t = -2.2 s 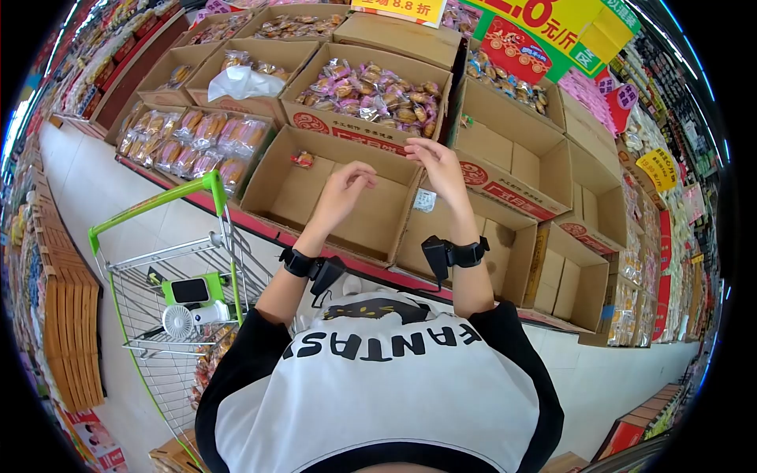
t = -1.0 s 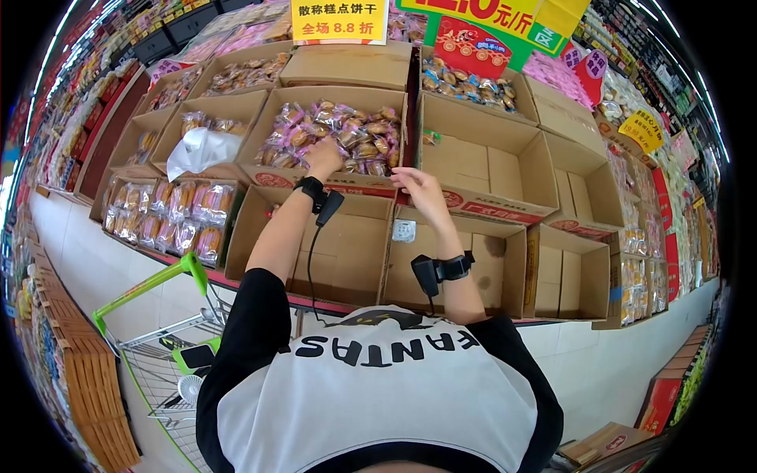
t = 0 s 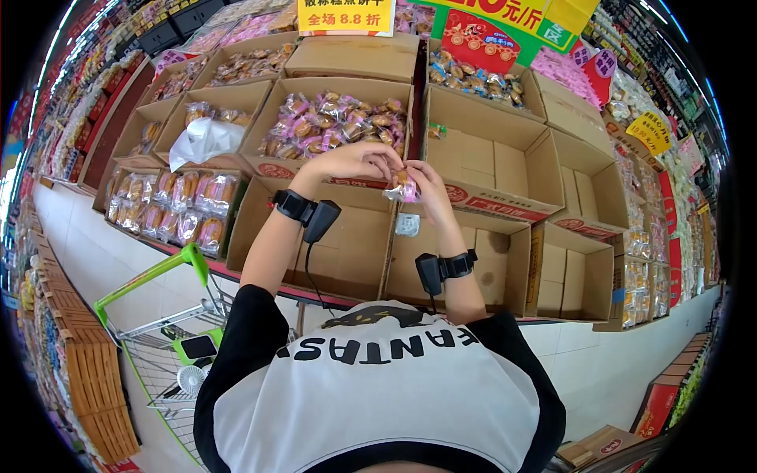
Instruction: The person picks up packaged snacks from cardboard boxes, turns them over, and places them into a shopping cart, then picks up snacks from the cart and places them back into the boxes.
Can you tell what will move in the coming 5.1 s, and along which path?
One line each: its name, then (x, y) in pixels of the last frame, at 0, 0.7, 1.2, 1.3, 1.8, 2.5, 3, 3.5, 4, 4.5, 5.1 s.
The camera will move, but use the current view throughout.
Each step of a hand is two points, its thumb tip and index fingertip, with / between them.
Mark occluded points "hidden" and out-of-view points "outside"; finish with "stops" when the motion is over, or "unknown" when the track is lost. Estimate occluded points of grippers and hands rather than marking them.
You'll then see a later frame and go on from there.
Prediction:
pastry in clear and pink wrapper: (401, 186) (416, 182) (409, 184) (407, 184) (384, 185) (301, 248) (262, 294) (240, 346) (246, 426) (237, 425) hidden
pastry in clear and pink wrapper: hidden hidden (362, 104) (362, 100) (328, 184) (269, 270) (241, 319) (243, 360) (244, 431) (235, 432) hidden
left hand: (387, 173)/(400, 165) (360, 141)/(366, 134) (367, 103)/(367, 98) (359, 98)/(356, 93) (313, 185)/(311, 177) (268, 277)/(250, 267) (246, 325)/(221, 309) (246, 363)/(235, 366) (243, 433)/(234, 430) (233, 431)/(232, 432) (240, 430)/(237, 425)
right hand: (412, 163)/(405, 160) (427, 166)/(423, 160) (420, 171)/(417, 163) (418, 172)/(419, 160) (393, 185)/(406, 150) (303, 253)/(295, 230) (264, 300)/(255, 283) (242, 340)/(232, 331) (237, 415)/(239, 412) (237, 423)/(225, 413) (243, 387)/(241, 388)

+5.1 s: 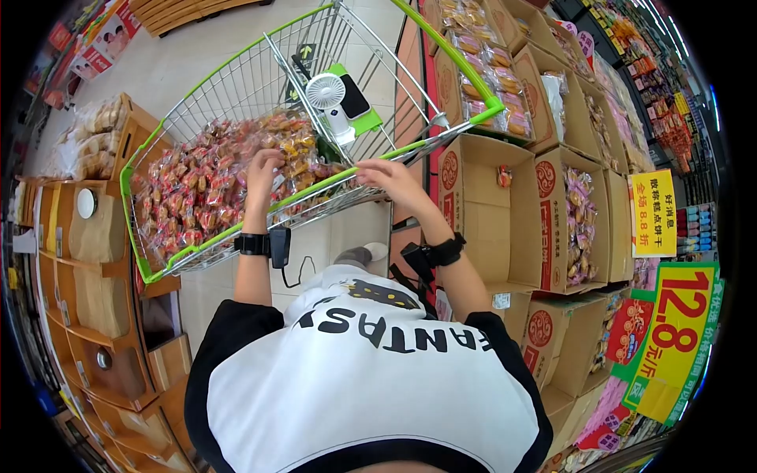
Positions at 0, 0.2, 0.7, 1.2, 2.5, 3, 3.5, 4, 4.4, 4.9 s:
pastry in clear and pink wrapper: hidden hidden hidden hidden hidden hidden (598, 221) (588, 284) (589, 297) (588, 301)
left hand: (275, 156)/(279, 151) (285, 137)/(290, 134) (403, 149)/(410, 149) (498, 189)/(500, 194) (577, 211)/(582, 209) (569, 209)/(569, 210) (602, 220)/(608, 220) (614, 269)/(617, 271) (568, 247)/(571, 247) (561, 243)/(566, 252)
right hand: (368, 168)/(357, 162) (401, 170)/(390, 164) (470, 181)/(461, 169) (536, 229)/(532, 216) (581, 290)/(581, 280) (579, 292)/(578, 283) (574, 287)/(577, 280) (579, 287)/(583, 290) (581, 297)/(582, 302) (581, 298)/(583, 304)

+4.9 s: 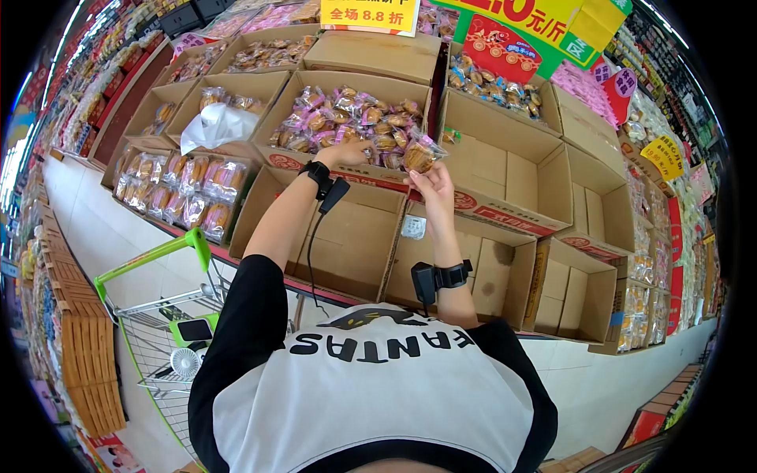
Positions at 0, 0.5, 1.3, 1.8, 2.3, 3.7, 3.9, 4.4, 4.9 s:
pastry in clear and pink wrapper: (421, 155) (422, 156) (406, 166) (368, 198) (344, 200) (239, 313) (230, 323) (236, 385) (223, 419)
pastry in clear and pink wrapper: hidden hidden (338, 152) (332, 214) (301, 240) (235, 312) (225, 331) (240, 391) (231, 422)
left hand: (357, 158)/(372, 147) (362, 159)/(371, 148) (327, 169)/(333, 154) (323, 219)/(316, 215) (295, 243)/(279, 243) (213, 308)/(221, 300) (204, 335)/(210, 327) (235, 395)/(231, 387) (220, 425)/(221, 417)
right hand: (413, 170)/(424, 162) (416, 171)/(423, 162) (402, 179)/(411, 155) (383, 200)/(377, 176) (360, 207)/(351, 178) (249, 318)/(227, 289) (238, 331)/(223, 301) (237, 390)/(223, 373) (230, 420)/(213, 409)

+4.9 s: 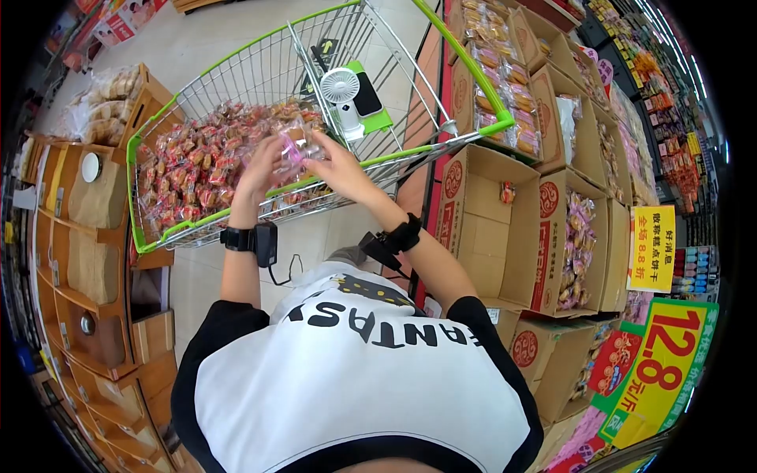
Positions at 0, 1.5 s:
left hand: (285, 138)/(287, 136) (450, 175)/(455, 179)
right hand: (307, 158)/(313, 131) (473, 199)/(475, 189)

